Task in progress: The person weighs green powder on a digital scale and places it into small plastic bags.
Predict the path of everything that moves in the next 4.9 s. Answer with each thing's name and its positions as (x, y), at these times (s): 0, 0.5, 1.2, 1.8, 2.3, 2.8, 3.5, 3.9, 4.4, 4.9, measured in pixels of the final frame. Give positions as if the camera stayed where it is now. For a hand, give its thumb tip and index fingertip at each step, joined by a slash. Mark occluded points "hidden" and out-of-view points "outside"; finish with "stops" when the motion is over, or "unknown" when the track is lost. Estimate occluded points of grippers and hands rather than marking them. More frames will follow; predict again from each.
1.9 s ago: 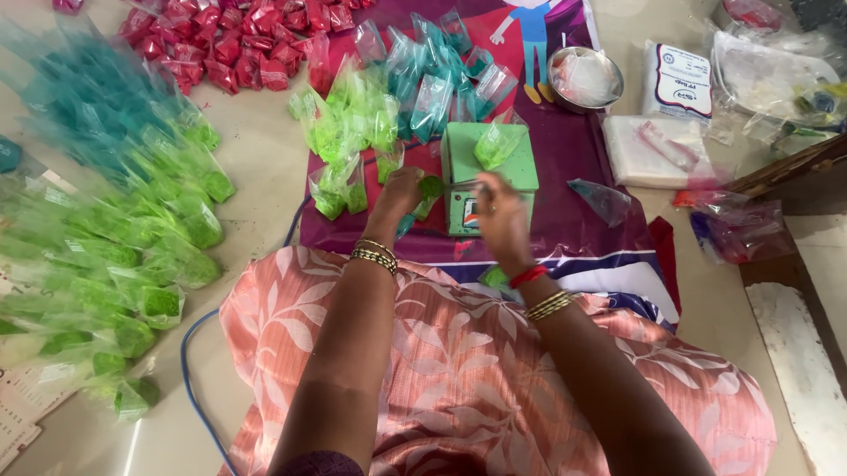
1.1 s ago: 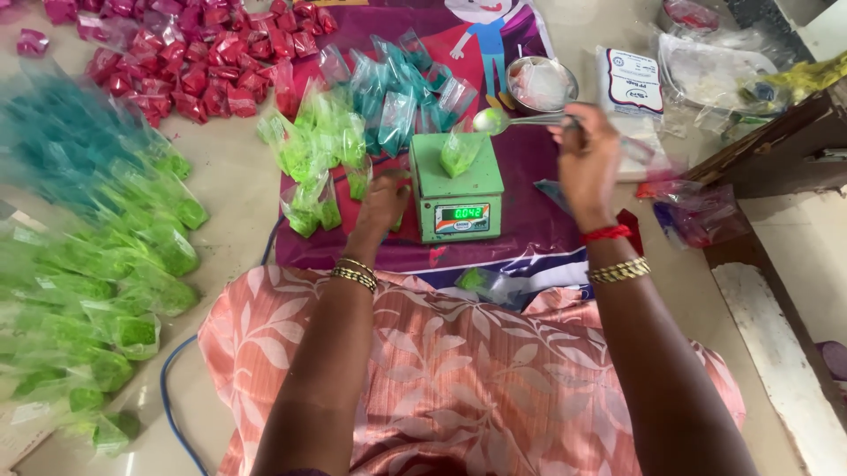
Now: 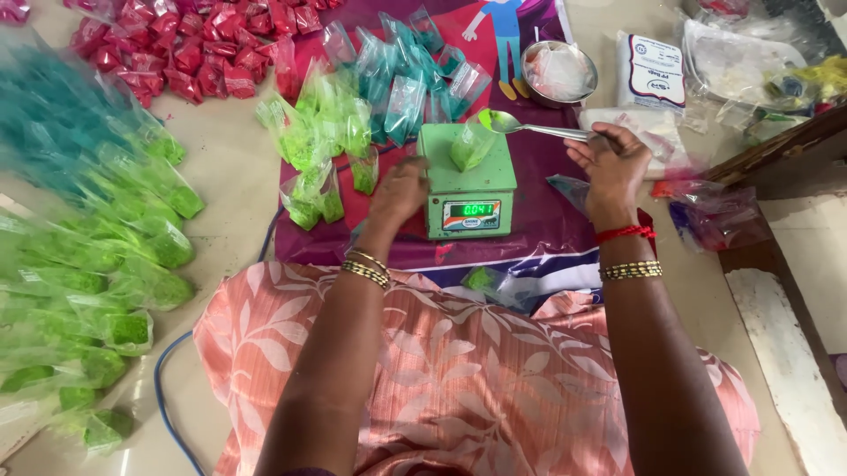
steel spoon: (536, 128) (503, 167) (414, 216) (562, 192) (552, 204) (551, 211) (554, 210) (556, 213) (554, 211) (561, 204)
small bag of green powder: (468, 145) (468, 145) (468, 145) (385, 131) (318, 119) (130, 159) hidden hidden hidden hidden
small bag of green powder: (302, 205) (302, 205) (302, 205) (302, 205) (302, 205) (302, 205) (298, 215) (270, 197) (233, 219) (437, 147)
left hand: (429, 180)/(428, 167) (393, 184)/(394, 182) (396, 182)/(388, 174) (474, 141)/(470, 112) (327, 141)/(328, 139) (171, 202)/(167, 194) (307, 204)/(298, 197) (246, 183)/(250, 183) (219, 204)/(224, 204) (425, 121)/(425, 123)
right hand: (591, 135)/(593, 129) (552, 175)/(552, 167) (430, 230)/(411, 210) (611, 234)/(611, 227) (603, 241)/(606, 233) (596, 242)/(597, 236) (601, 245)/(605, 235) (605, 245)/(607, 237) (604, 242)/(605, 237) (610, 237)/(612, 231)

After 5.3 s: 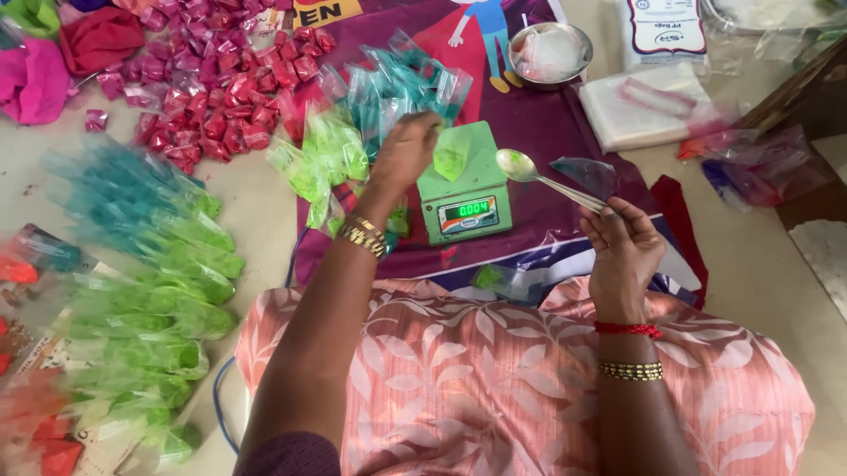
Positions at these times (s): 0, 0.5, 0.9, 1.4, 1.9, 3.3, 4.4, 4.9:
steel spoon: (549, 184) (546, 195) (540, 199) (532, 204) (530, 216) (536, 205) (574, 196) (537, 186)
small bag of green powder: (449, 157) (434, 140) stops
open bag with a little green powder: (398, 219) (398, 219) (398, 219) (398, 219) (398, 219) (392, 205) (370, 201) (370, 201)
left hand: (435, 129)/(439, 123) (334, 200)/(338, 192) (346, 207)/(349, 202) (353, 215)/(356, 212) (361, 213)/(366, 209) (409, 234)/(408, 228) (458, 279)/(443, 272) (464, 282)/(461, 285)
right hand: (610, 210)/(610, 203) (603, 216)/(602, 209) (596, 220)/(598, 214) (587, 227)/(590, 219) (587, 242)/(590, 233) (630, 279)/(648, 262) (658, 253)/(663, 236) (620, 229)/(630, 217)

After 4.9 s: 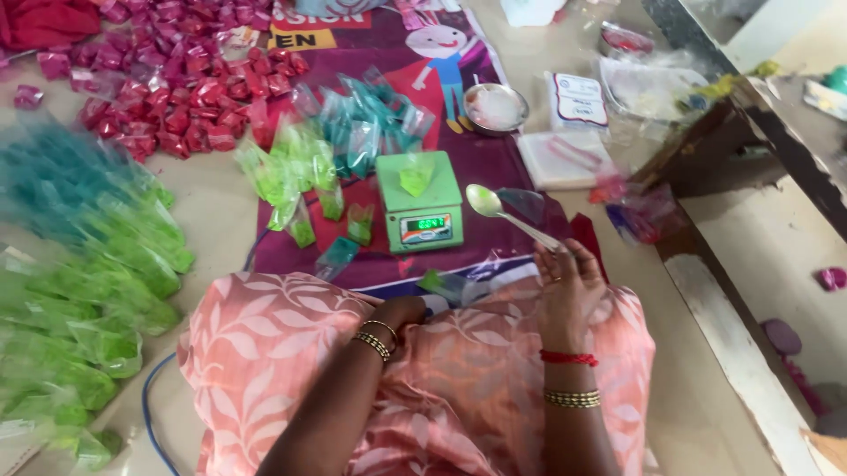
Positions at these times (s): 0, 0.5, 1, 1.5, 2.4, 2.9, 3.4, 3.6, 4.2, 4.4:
steel spoon: (510, 219) (425, 147) (413, 169) (431, 177) (433, 177) (441, 171) (395, 216) (386, 217) (407, 188) (440, 154)
small bag of green powder: (414, 176) (414, 176) (400, 190) (400, 186) (397, 182) stops
left hand: (417, 315)/(413, 319) (412, 245)/(412, 238) (416, 223)/(399, 196) (417, 219)/(395, 194) (417, 220)/(394, 193) (366, 207)/(365, 197) (358, 227)/(358, 225) (354, 225)/(359, 221) (357, 225)/(358, 219) (369, 220)/(368, 212)
right hand: (563, 250)/(568, 243) (456, 143)/(450, 129) (429, 160)/(426, 151) (455, 171)/(451, 159) (459, 174)/(455, 166) (483, 178)/(482, 172) (428, 214)/(426, 208) (411, 217)/(408, 209) (447, 193)/(445, 184) (476, 160)/(473, 151)

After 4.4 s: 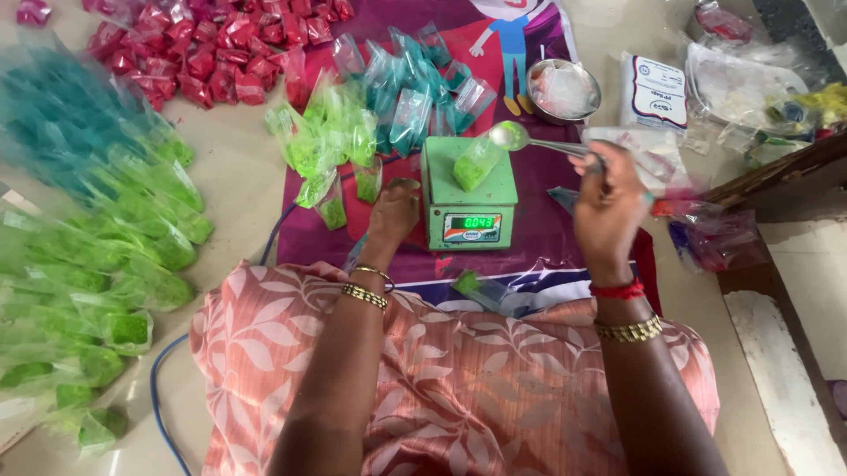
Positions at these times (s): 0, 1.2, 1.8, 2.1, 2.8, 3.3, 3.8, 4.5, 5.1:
steel spoon: (543, 143) (503, 158) (535, 148) (483, 179) (419, 216) (490, 162) (568, 142) (562, 158) (550, 168)
small bag of green powder: (474, 165) (469, 162) (468, 162) (468, 162) (468, 162) (468, 162) (468, 162) (435, 170) (177, 148)
left hand: (418, 195)/(417, 185) (457, 211)/(463, 186) (408, 184)/(411, 170) (379, 193)/(380, 189) (378, 201)/(378, 188) (377, 198)/(378, 185) (383, 192)/(385, 177) (425, 153)/(425, 148) (166, 123)/(163, 117)
right hand: (592, 159)/(591, 145) (534, 151)/(528, 142) (589, 161)/(585, 154) (534, 185)/(531, 177) (440, 229)/(425, 217) (543, 186)/(543, 175) (619, 175)/(620, 166) (609, 186)/(613, 178) (601, 184)/(602, 174)

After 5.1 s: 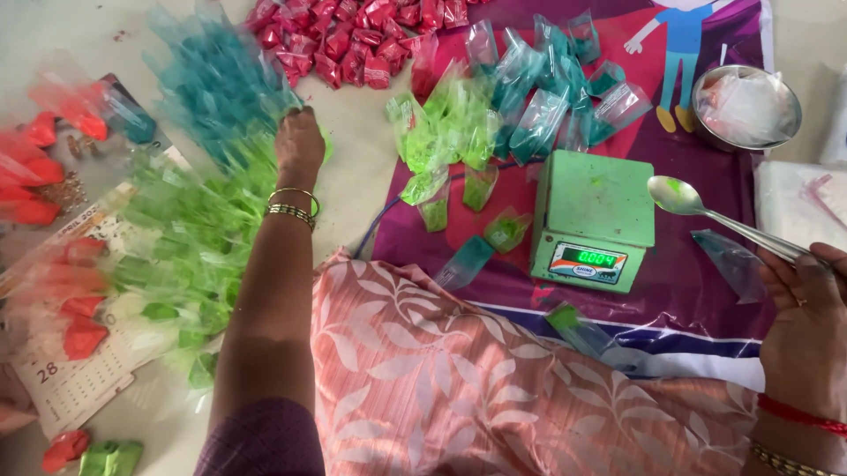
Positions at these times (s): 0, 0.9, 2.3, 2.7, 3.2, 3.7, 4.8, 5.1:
steel spoon: (728, 223) (739, 216) (761, 216) (799, 215) (828, 224) (757, 217) (686, 175) (667, 182)
small bag of green powder: (433, 209) (428, 205) (459, 208) (555, 178) (603, 197) (595, 187) stops
left hand: (317, 120)/(316, 114) (430, 201)/(425, 184) (451, 202)/(454, 197) (562, 158)/(558, 158) (617, 194)/(624, 176) (443, 203)/(450, 193) (469, 216)/(474, 210) (506, 205)/(513, 198)
right hand: (813, 262)/(818, 247) (825, 262)/(831, 252) outside outside outside (843, 262)/(846, 253) (741, 193)/(740, 175) (716, 191)/(710, 173)

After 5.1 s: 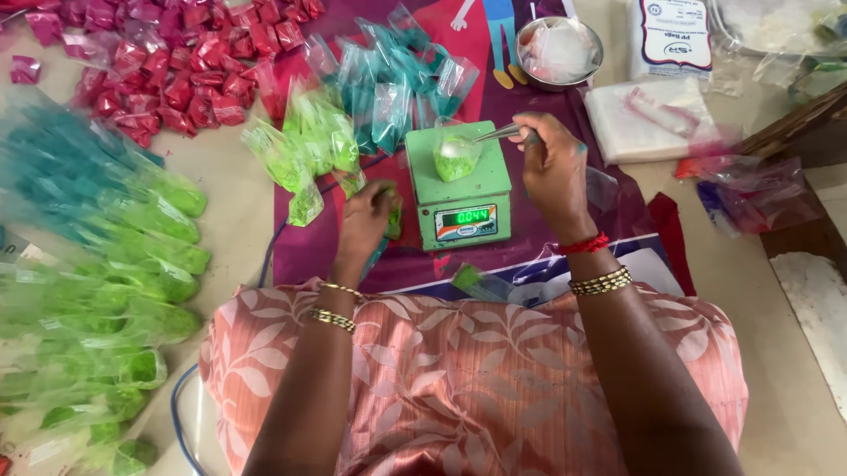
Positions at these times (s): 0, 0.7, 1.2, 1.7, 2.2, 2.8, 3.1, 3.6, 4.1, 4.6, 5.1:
steel spoon: (490, 135) (494, 141) (510, 141) (532, 122) (567, 101) (571, 98) (574, 106) (558, 121) (565, 116) stops
small bag of green powder: (455, 156) (462, 155) (464, 153) (463, 153) (463, 153) (461, 157) (453, 163) (237, 200) (183, 225) hidden hidden
small bag of green powder: hidden hidden hidden hidden hidden hidden hidden (254, 148) (247, 142) (247, 152) (251, 218)
left hand: (387, 195)/(392, 186) (459, 177)/(445, 142) (453, 177)/(445, 145) (440, 172)/(432, 141) (409, 181)/(401, 156) (448, 150)/(447, 125) (451, 156)/(450, 148) (214, 186)/(215, 181) (276, 165)/(271, 158) (231, 151)/(228, 146) (247, 205)/(225, 191)
right hand: (527, 132)/(517, 118) (525, 145)/(517, 128) (559, 133)/(554, 122) (600, 121)/(596, 113) (637, 118)/(634, 110) (644, 118)/(642, 109) (642, 122)/(645, 116) (621, 139)/(622, 133) (629, 137)/(630, 130) (640, 139)/(643, 129) (640, 140)/(643, 134)

